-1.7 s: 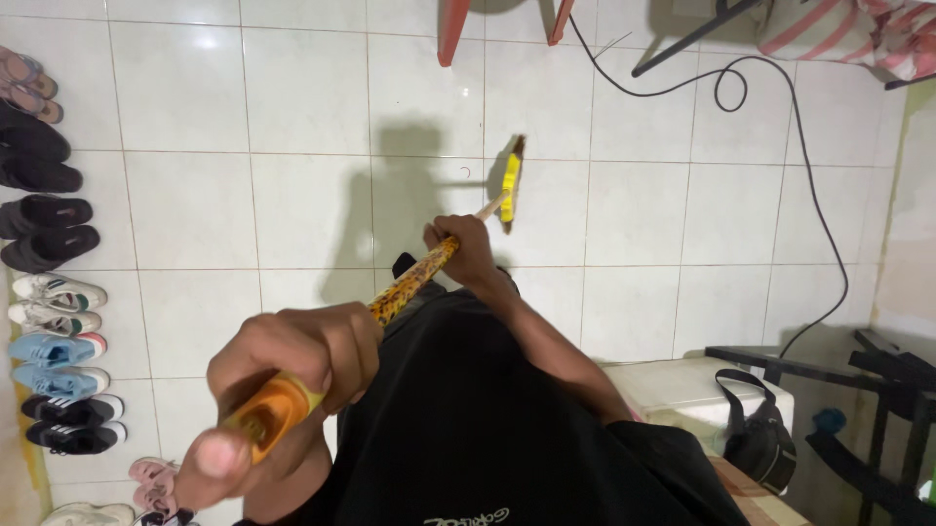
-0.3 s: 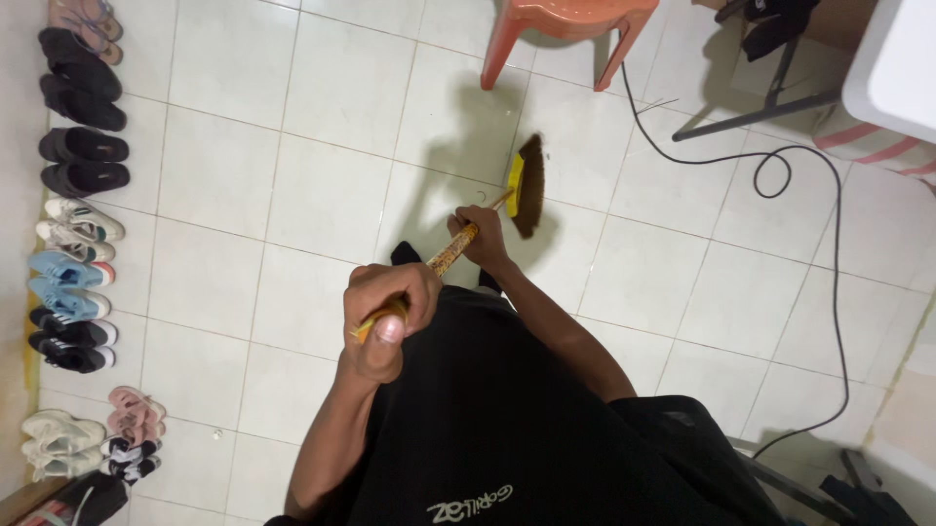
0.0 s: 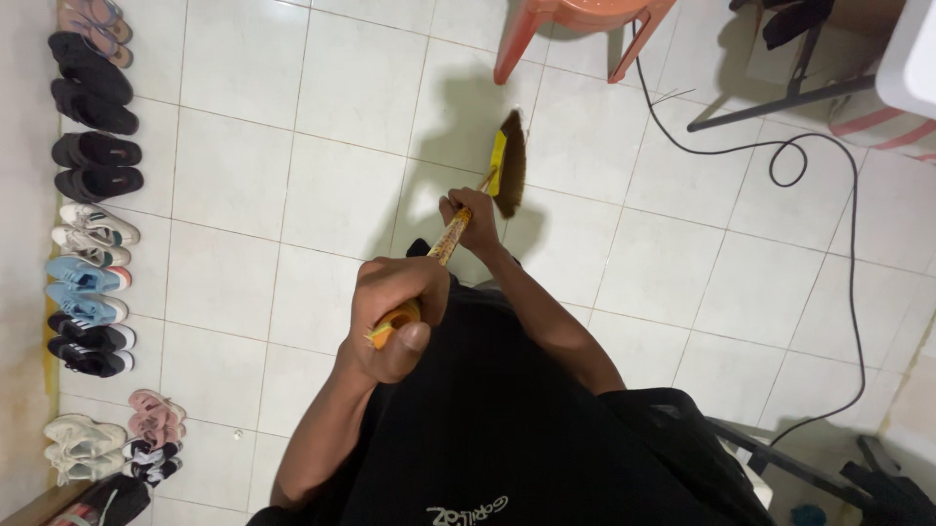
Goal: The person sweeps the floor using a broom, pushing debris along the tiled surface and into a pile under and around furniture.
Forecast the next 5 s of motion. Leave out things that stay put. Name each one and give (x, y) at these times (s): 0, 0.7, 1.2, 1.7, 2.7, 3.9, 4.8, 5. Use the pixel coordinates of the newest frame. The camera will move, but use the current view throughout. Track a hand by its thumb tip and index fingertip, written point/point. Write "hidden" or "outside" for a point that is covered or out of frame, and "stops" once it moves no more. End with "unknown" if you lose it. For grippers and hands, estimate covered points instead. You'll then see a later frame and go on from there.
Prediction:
yellow broom with leopard-print handle: (455, 229) (464, 235) (527, 193) (501, 197) (533, 173) (390, 257) (397, 207) (425, 188)
left hand: (414, 326)/(416, 324) (300, 327)/(341, 323) (476, 208)/(479, 241) (464, 229)/(471, 263) (535, 284)/(489, 297) (304, 333)/(313, 357) (304, 297)/(317, 305) (349, 254)/(359, 266)
right hand: (442, 200)/(461, 211) (475, 217)/(498, 230) (515, 189)/(536, 192) (483, 192)/(501, 193) (524, 173)/(540, 163) (415, 247)/(421, 240) (429, 201)/(439, 195) (454, 192)/(457, 180)

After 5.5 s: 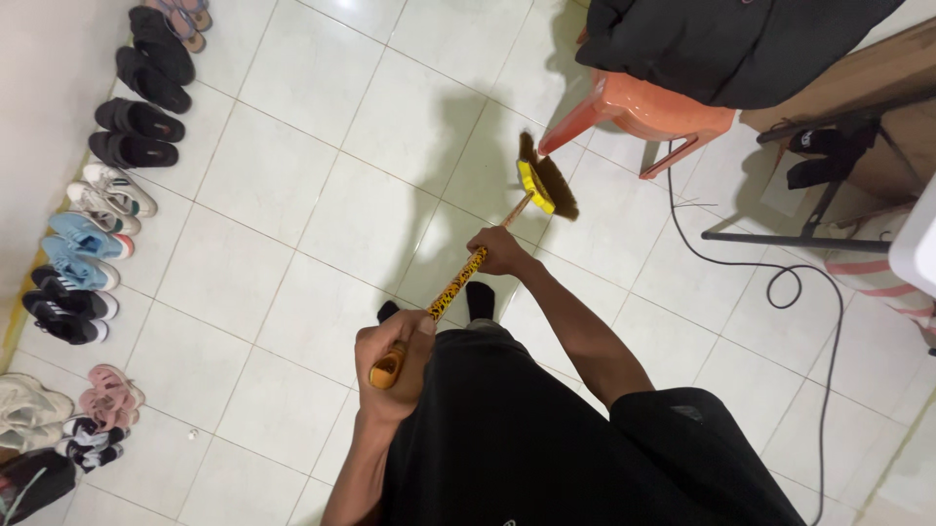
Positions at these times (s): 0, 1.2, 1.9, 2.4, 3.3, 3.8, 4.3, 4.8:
yellow broom with leopard-print handle: (474, 263) (333, 317) (461, 254) (468, 267) (356, 302) (307, 295) (349, 294) (457, 280)
left hand: (427, 322)/(435, 338) (150, 456)/(143, 475) (396, 294)/(393, 325) (405, 291)/(384, 327) (227, 327)/(190, 359) (161, 340)/(120, 366) (153, 334)/(115, 368) (368, 300)/(334, 326)
right hand: (473, 265)/(482, 254) (373, 296)/(383, 290) (469, 255)/(470, 242) (475, 271)/(481, 261) (389, 297)/(389, 280) (355, 284)/(359, 280) (386, 281)/(390, 280) (460, 277)/(477, 275)

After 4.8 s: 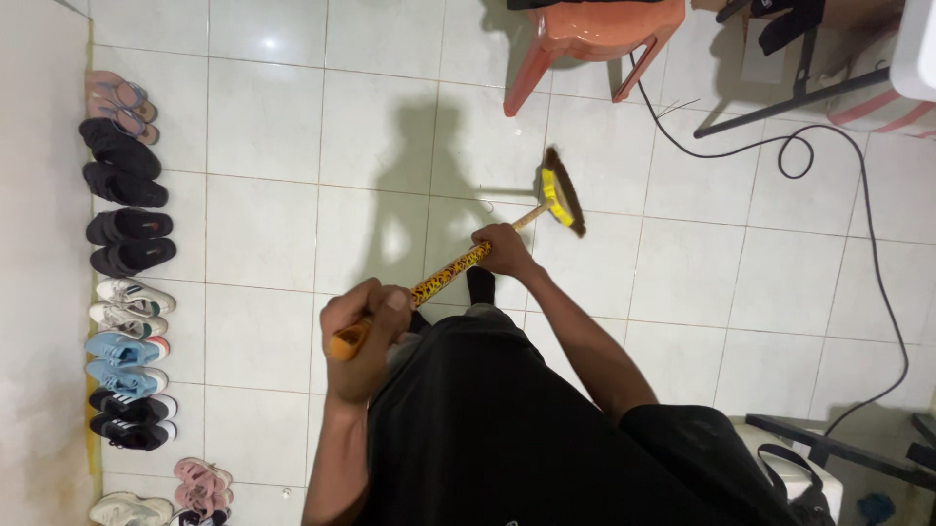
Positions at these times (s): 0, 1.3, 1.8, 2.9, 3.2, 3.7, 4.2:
yellow broom with leopard-print handle: (474, 256) (301, 238) (334, 269) (337, 251) (283, 234) (260, 244) (268, 306)
left hand: (398, 297)/(375, 332) (160, 286)/(145, 322) (79, 365)/(75, 387) (219, 278)/(205, 314) (146, 269)/(141, 294) (112, 321)/(76, 342) outside
right hand: (476, 256)/(492, 247) (344, 235)/(348, 229) (357, 254)/(379, 259) (358, 246)/(376, 248) (319, 224)/(338, 228) (302, 225)/(322, 231) (296, 271)/(331, 290)

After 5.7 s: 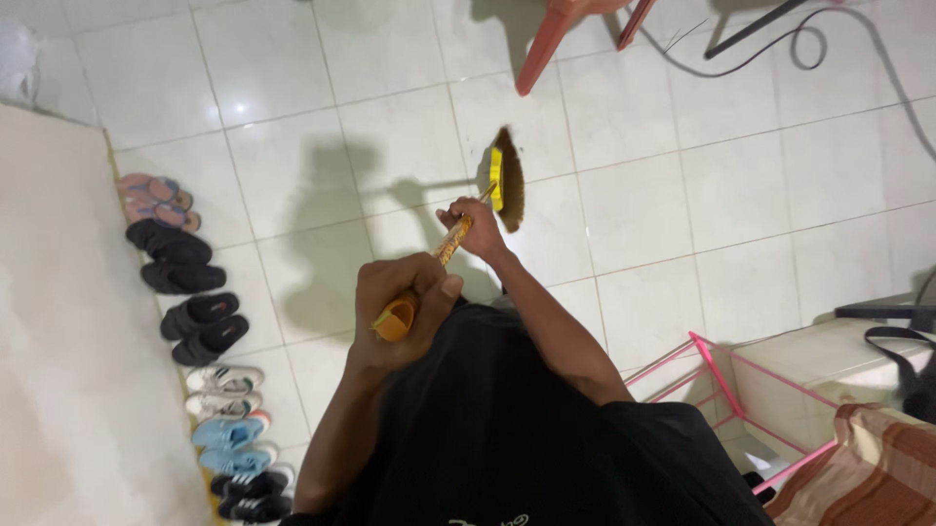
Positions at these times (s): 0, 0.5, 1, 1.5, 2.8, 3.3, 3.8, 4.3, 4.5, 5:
yellow broom with leopard-print handle: (458, 234) (436, 261) (519, 232) (524, 189) (617, 241) (639, 314) (630, 317) (596, 187) (583, 127) (591, 88)
left hand: (452, 278)/(420, 306) (396, 365)/(357, 329) (378, 264)/(375, 248) (455, 218)/(452, 215) (589, 237)/(575, 234) (611, 302)/(596, 312) (593, 293)/(578, 315) (564, 184)/(555, 208) (554, 128)/(544, 156) (569, 94)/(549, 109)
right hand: (438, 216)/(462, 225) (433, 242)/(452, 238) (468, 239)/(484, 227) (522, 158)/(526, 177) (786, 97)/(780, 96) (741, 231)/(742, 233) (743, 283)/(744, 276) (688, 97)/(715, 82) (681, 6)/(696, 0) outside

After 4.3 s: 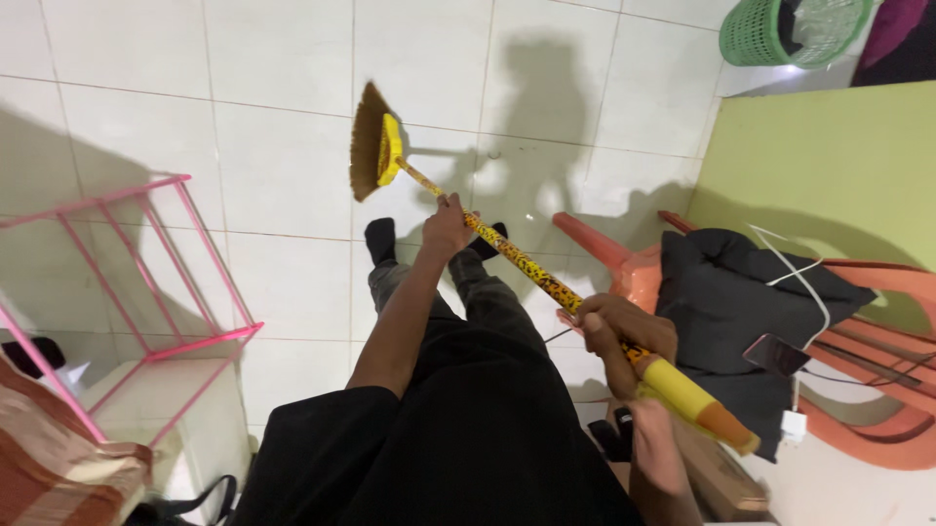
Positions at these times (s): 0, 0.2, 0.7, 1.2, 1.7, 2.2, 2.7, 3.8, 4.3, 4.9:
yellow broom with leopard-print handle: (483, 229) (551, 231) (594, 242) (459, 254) (442, 261) (589, 257) (642, 253) (631, 215) (584, 265) (656, 319)
left hand: (479, 212)/(454, 196) (539, 215)/(513, 200) (571, 235)/(564, 212) (454, 245)/(442, 224) (444, 249)/(430, 229) (560, 240)/(550, 225) (587, 239)/(586, 214) (600, 178)/(605, 160) (692, 340)/(783, 326) (630, 511)/(746, 516)
right hand: (589, 314)/(591, 343) (683, 319)/(678, 335) (853, 411)/(817, 423) (671, 394)/(658, 410) (519, 396)/(539, 413) (707, 393)/(713, 421) (817, 388)/(802, 396) (725, 264)/(693, 258) (593, 225)/(594, 224) (591, 289)/(599, 259)

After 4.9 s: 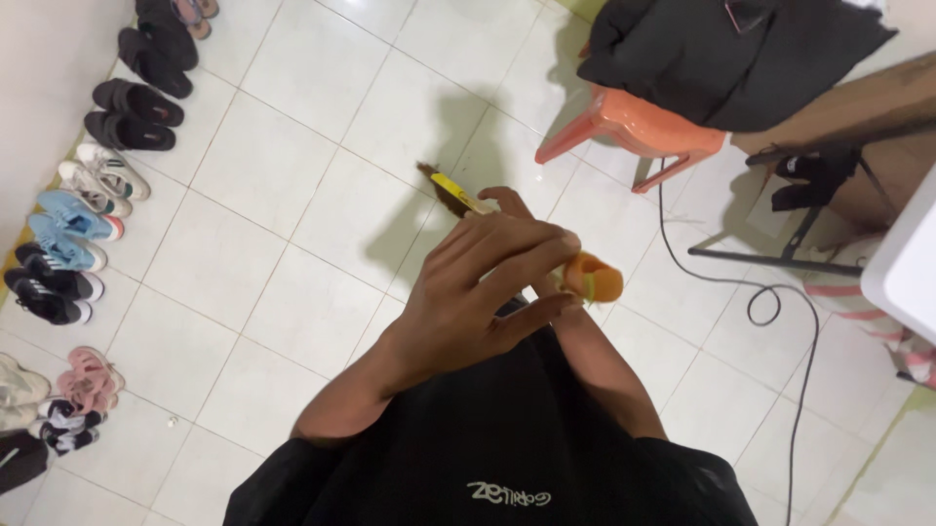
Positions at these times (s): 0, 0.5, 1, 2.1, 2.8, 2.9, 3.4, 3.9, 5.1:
yellow broom with leopard-print handle: (490, 209) (573, 274) (608, 290) (529, 254) (483, 239) (481, 237) (462, 226) (493, 317) (491, 295)
left hand: (576, 303)/(572, 243) (699, 389)/(716, 352) (674, 398)/(657, 318) (484, 133)/(449, 153) (436, 166)/(399, 179) (429, 166)/(391, 180) (403, 172)/(387, 192) (338, 311)/(319, 296) (463, 284)/(436, 287)
right hand: (479, 229)/(475, 206) (510, 262)/(513, 240) (538, 287)/(545, 268) (517, 270)/(522, 266) (481, 249)/(486, 256) (479, 245)/(483, 252) (457, 219)/(460, 227) (465, 275)/(471, 289) (482, 286)/(491, 278)

